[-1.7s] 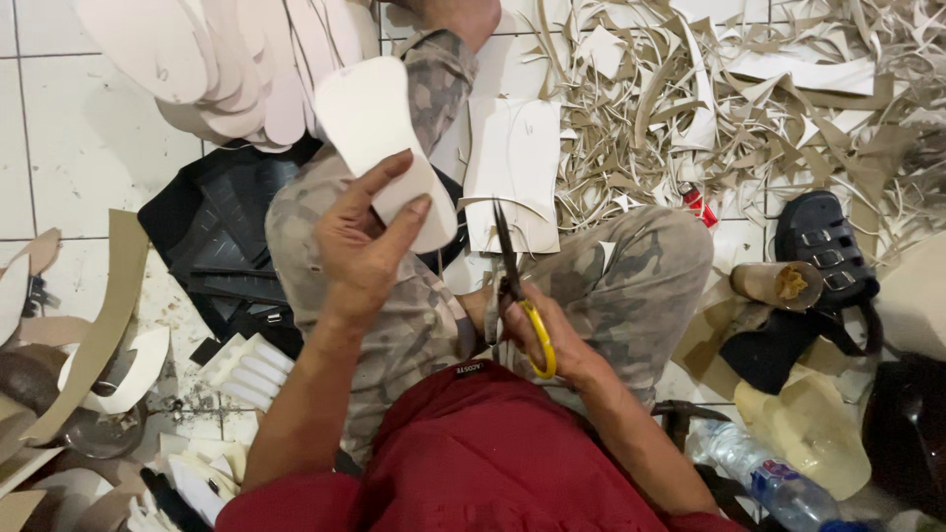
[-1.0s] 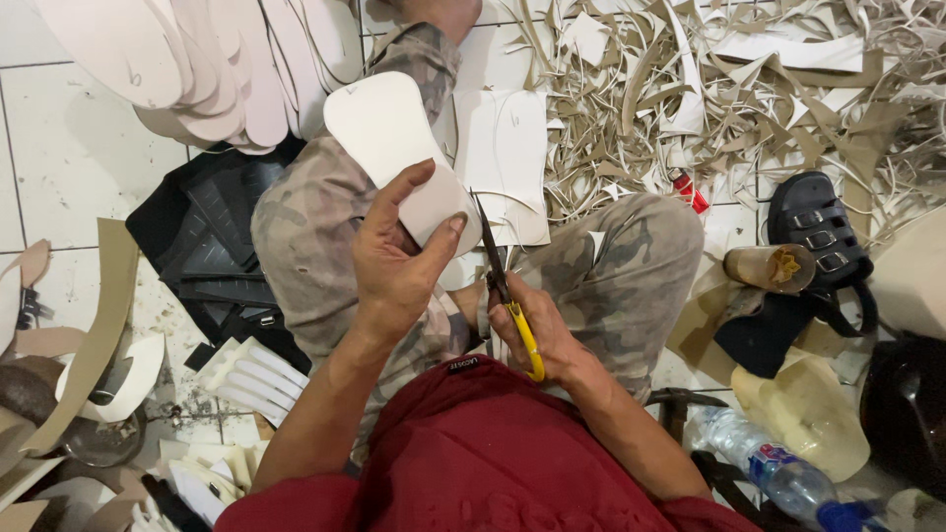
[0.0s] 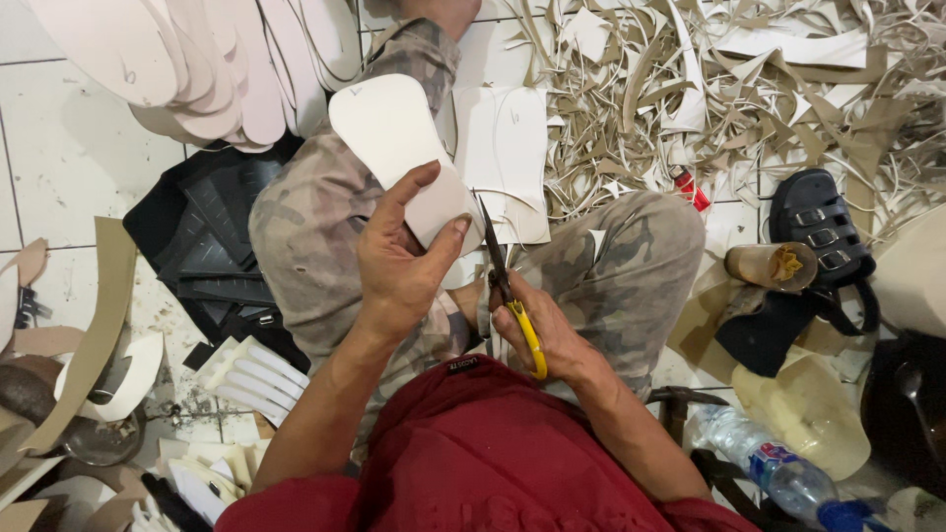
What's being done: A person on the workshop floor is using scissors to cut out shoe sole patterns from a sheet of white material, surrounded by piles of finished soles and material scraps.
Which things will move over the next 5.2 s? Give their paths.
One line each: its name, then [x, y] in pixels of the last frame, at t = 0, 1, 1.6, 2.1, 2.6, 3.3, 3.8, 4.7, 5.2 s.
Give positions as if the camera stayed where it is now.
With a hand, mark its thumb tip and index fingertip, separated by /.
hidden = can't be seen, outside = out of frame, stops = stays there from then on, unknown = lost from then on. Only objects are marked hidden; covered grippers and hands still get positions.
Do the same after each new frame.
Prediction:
yellow-handled scissors: [504, 287] [509, 286] [513, 278] [546, 240] [541, 238] [545, 235] [561, 236] [711, 122] [733, 106]
white sole cutout: [404, 163] [406, 166] [405, 165] [300, 111] [98, 19] [98, 19] [98, 19] hidden hidden
white sheet with traced sole outlines: [501, 163] [501, 163] [501, 163] [501, 163] [501, 163] [502, 162] [519, 98] [623, 106] [663, 52]
left hand: [466, 228]/[431, 173] [459, 227]/[427, 173] [463, 226]/[430, 171] [340, 194]/[288, 127] [136, 93]/[25, 39] [490, 222]/[459, 164] [491, 138]/[486, 124] [515, 228]/[526, 186] [579, 102]/[534, 63]
right hand: [503, 315]/[498, 320] [506, 308]/[509, 321] [509, 302]/[519, 317] [542, 254]/[529, 282] [536, 246]/[531, 278] [529, 246]/[527, 271] [544, 248]/[541, 269] [650, 129]/[668, 127] [717, 107]/[701, 97]

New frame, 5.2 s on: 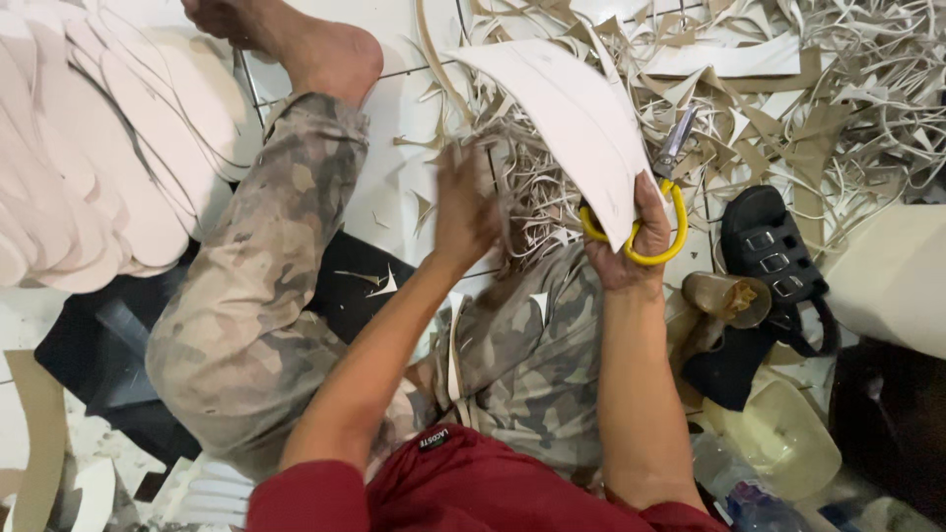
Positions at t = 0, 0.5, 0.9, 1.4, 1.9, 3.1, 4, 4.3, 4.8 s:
yellow-handled scissors: [658, 180] [637, 158] [626, 160] [549, 225] [481, 414] [468, 423] [479, 413] stops
white sheet with traced sole outlines: [576, 126] [529, 172] [515, 172] [415, 222] [310, 278] [330, 326] [354, 339] [351, 335] [376, 344]
left hand: [498, 182]/[445, 137] [479, 163]/[452, 143] [455, 180]/[457, 166] [434, 299]/[341, 252] [358, 366]/[285, 306] [361, 399]/[306, 341] [376, 412]/[335, 356] [376, 411]/[335, 357] [400, 418]/[372, 365]
right hand: [640, 184]/[624, 169] [596, 181]/[588, 156] [580, 197]/[576, 157] [487, 268]/[511, 246] [481, 443]/[461, 427] [466, 454]/[465, 454] [479, 437]/[484, 445] [479, 437]/[484, 449] [478, 435]/[477, 430]

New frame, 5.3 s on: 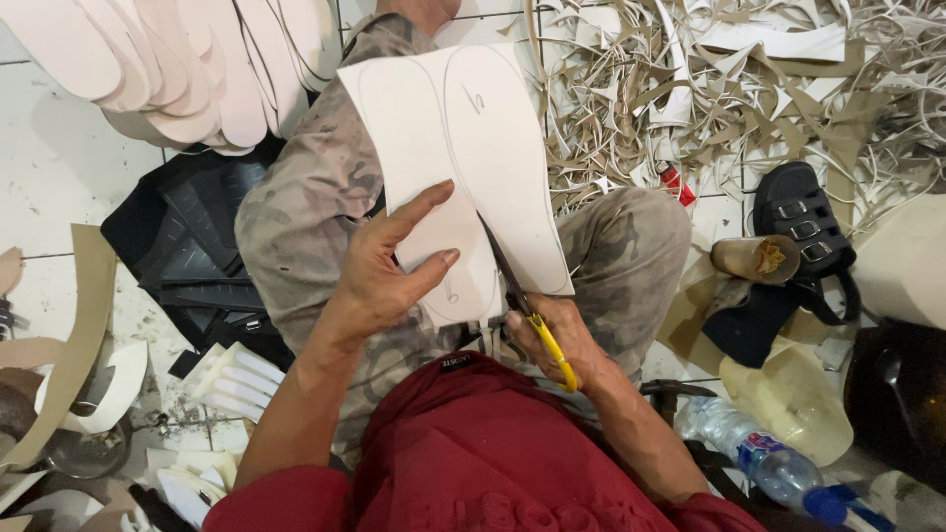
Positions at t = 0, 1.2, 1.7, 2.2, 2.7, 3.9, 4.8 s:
yellow-handled scissors: [522, 303] [518, 306] [518, 309] [533, 314] hidden [507, 252] [492, 273]
white sheet with traced sole outlines: [458, 182] [472, 207] [470, 213] [484, 227] [486, 234] [492, 256] [456, 277]
left hand: [457, 262]/[451, 197] [457, 254]/[439, 177] [439, 233]/[427, 170] [459, 247]/[442, 174] [469, 253]/[447, 179] [472, 249]/[449, 181] [440, 238]/[430, 200]
right hand: [516, 321]/[532, 338] [513, 331]/[515, 334] [517, 340]/[499, 327] [515, 341]/[502, 324] [503, 344]/[508, 334] [504, 325]/[511, 333] [486, 298]/[478, 296]

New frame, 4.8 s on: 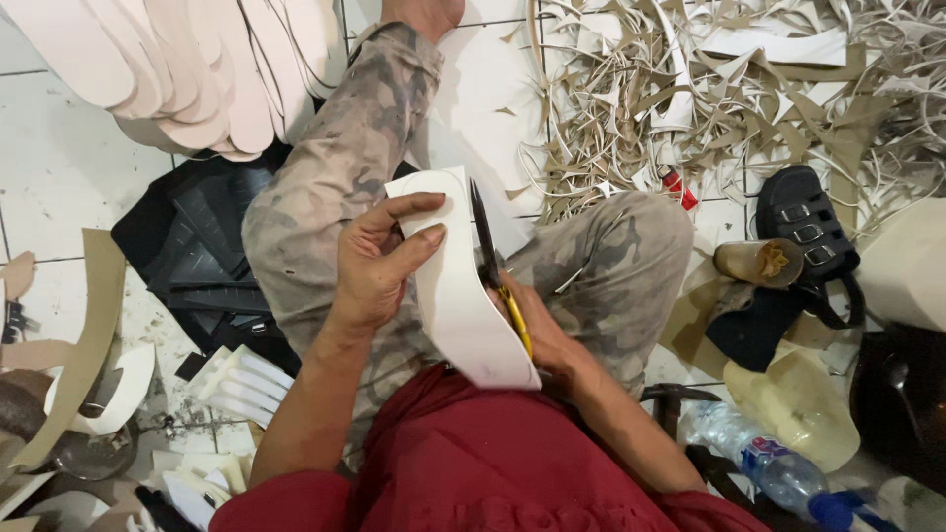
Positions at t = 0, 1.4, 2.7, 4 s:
yellow-handled scissors: [494, 278] [519, 281] [530, 281] [533, 288]
white sheet with traced sole outlines: [458, 281] [490, 302] [457, 295] [433, 295]
left hand: [442, 242]/[432, 205] [486, 255]/[483, 222] [471, 261]/[471, 219] [458, 266]/[466, 226]
right hand: [488, 303]/[480, 301] [509, 301]/[498, 287] [525, 301]/[526, 313] [531, 307]/[544, 319]

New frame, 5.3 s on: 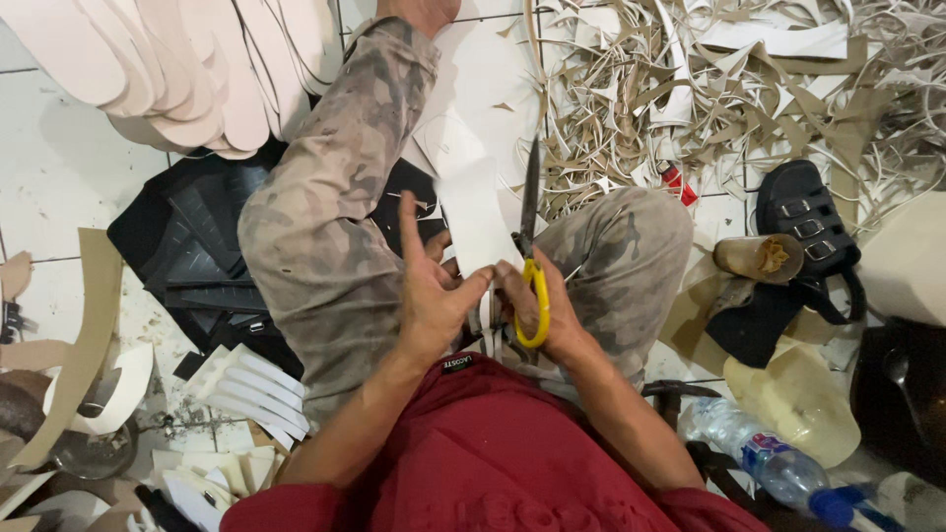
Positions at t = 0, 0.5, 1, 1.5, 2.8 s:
yellow-handled scissors: [528, 248] [556, 258] [528, 280] stops
white sheet with traced sole outlines: [479, 229] [446, 201] [435, 213] [444, 212] [427, 186]
left hand: [491, 282]/[405, 208] [487, 254]/[466, 201] [517, 256]/[495, 208] [516, 254]/[492, 208] [504, 249]/[477, 194]
right hand: [501, 276]/[503, 284] [550, 298]/[520, 291] [524, 301]/[489, 276] [529, 300]/[512, 318] [531, 301]/[512, 318]

